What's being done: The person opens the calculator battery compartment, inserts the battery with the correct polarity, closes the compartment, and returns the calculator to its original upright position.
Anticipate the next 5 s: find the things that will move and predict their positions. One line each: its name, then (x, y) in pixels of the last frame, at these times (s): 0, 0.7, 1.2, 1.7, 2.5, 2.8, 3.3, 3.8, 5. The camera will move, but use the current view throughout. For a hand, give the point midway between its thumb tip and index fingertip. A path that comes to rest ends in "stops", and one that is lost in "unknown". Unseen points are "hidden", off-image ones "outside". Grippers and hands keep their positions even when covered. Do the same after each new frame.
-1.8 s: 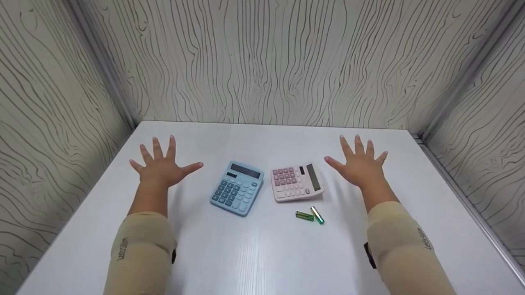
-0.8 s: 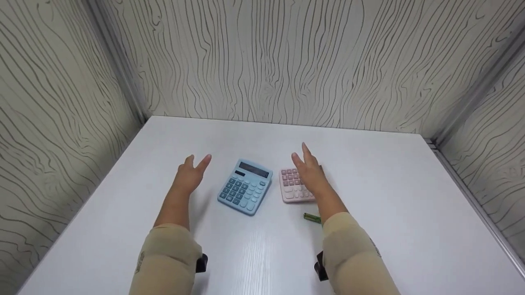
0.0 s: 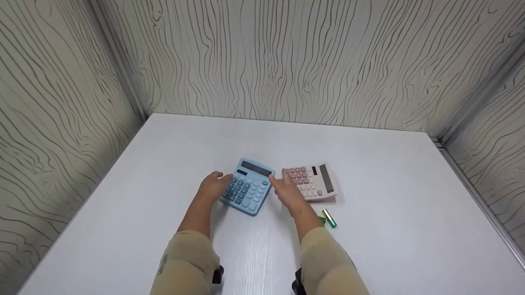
blue calculator: (247, 187) (249, 186) (250, 188) (251, 191) (263, 183) (270, 185) (275, 199) (275, 217) (276, 220)
left hand: (232, 181) (239, 185) (238, 187) (236, 194) (250, 184) (256, 189) (261, 202) (264, 219) (266, 220)
right hand: (284, 178) (274, 193) (275, 199) (277, 200) (290, 191) (296, 193) (303, 210) (303, 227) (304, 230)

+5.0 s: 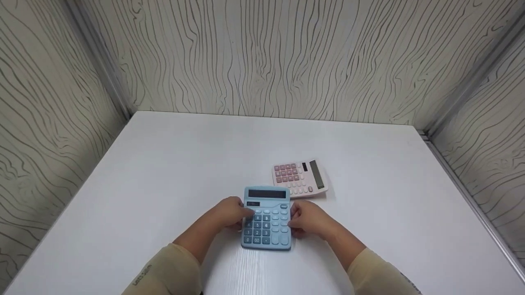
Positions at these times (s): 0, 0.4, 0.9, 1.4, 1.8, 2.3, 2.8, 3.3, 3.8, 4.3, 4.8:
blue calculator: (267, 218) (264, 213) (262, 207) (260, 202) (259, 203) (257, 197) (265, 188) (267, 192) (271, 191) (275, 197) (274, 205)
blue battery cover: hidden hidden hidden hidden hidden hidden hidden hidden (278, 178) (279, 183) (277, 189)
left hand: (257, 219) (259, 210) (262, 196) (265, 196) (265, 197) (265, 190) (272, 181) (277, 186) (273, 180) (271, 180) (265, 192)
right hand: (295, 227) (293, 222) (288, 217) (285, 210) (282, 212) (284, 203) (280, 191) (281, 188) (283, 185) (288, 188) (293, 195)

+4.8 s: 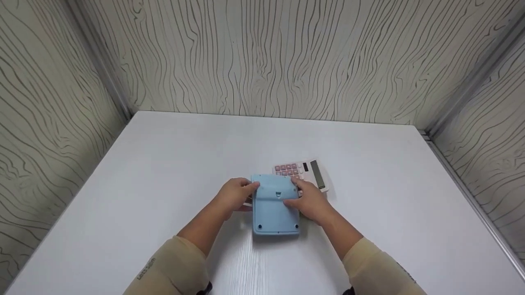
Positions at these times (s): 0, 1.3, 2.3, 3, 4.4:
blue calculator: (275, 205) (271, 230) stops
blue battery cover: (277, 189) (271, 212) (270, 213) (270, 213) (265, 212)
left hand: (265, 192) (257, 215) (258, 222) stops
right hand: (294, 195) (291, 218) (289, 219) (288, 221) (275, 221)

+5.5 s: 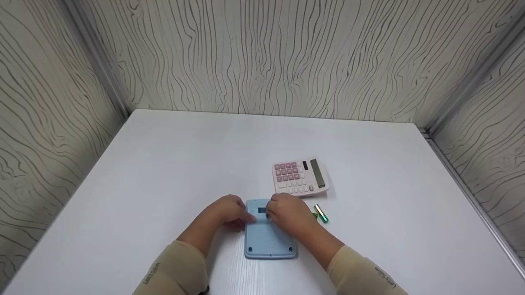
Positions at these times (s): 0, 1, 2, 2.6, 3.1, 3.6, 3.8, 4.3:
blue battery cover: hidden (314, 184) (339, 193) (336, 200) (336, 199) (338, 200) stops
right hand: (274, 218) (320, 194) (348, 205) (344, 211) (342, 209) (323, 214) (319, 218) (311, 222)

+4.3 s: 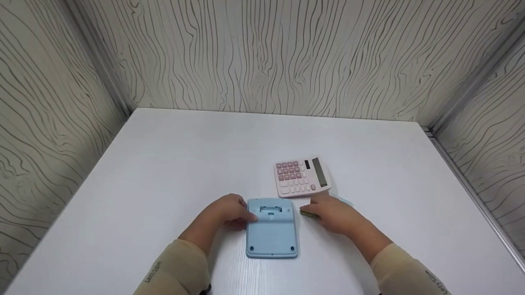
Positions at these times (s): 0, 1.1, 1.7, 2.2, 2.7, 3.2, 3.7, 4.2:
green and gold battery: (308, 214) (303, 220) (305, 208) (295, 196) (274, 196) (269, 203) (267, 205) (264, 209)
right hand: (312, 222) (308, 229) (309, 218) (299, 206) (279, 206) (274, 212) (269, 212) (268, 216)

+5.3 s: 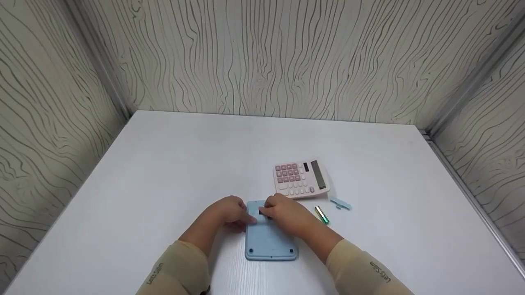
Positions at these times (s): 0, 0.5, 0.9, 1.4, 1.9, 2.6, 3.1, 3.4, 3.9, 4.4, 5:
blue battery cover: (340, 203) (340, 203) (340, 203) (340, 203) (340, 203) (339, 202) (338, 203) (338, 199) (341, 187) (320, 184) (280, 202)
right hand: (268, 220) (270, 220) (270, 220) (294, 207) (328, 199) (342, 210) (344, 211) (348, 209) (351, 197) (328, 193) (292, 211)

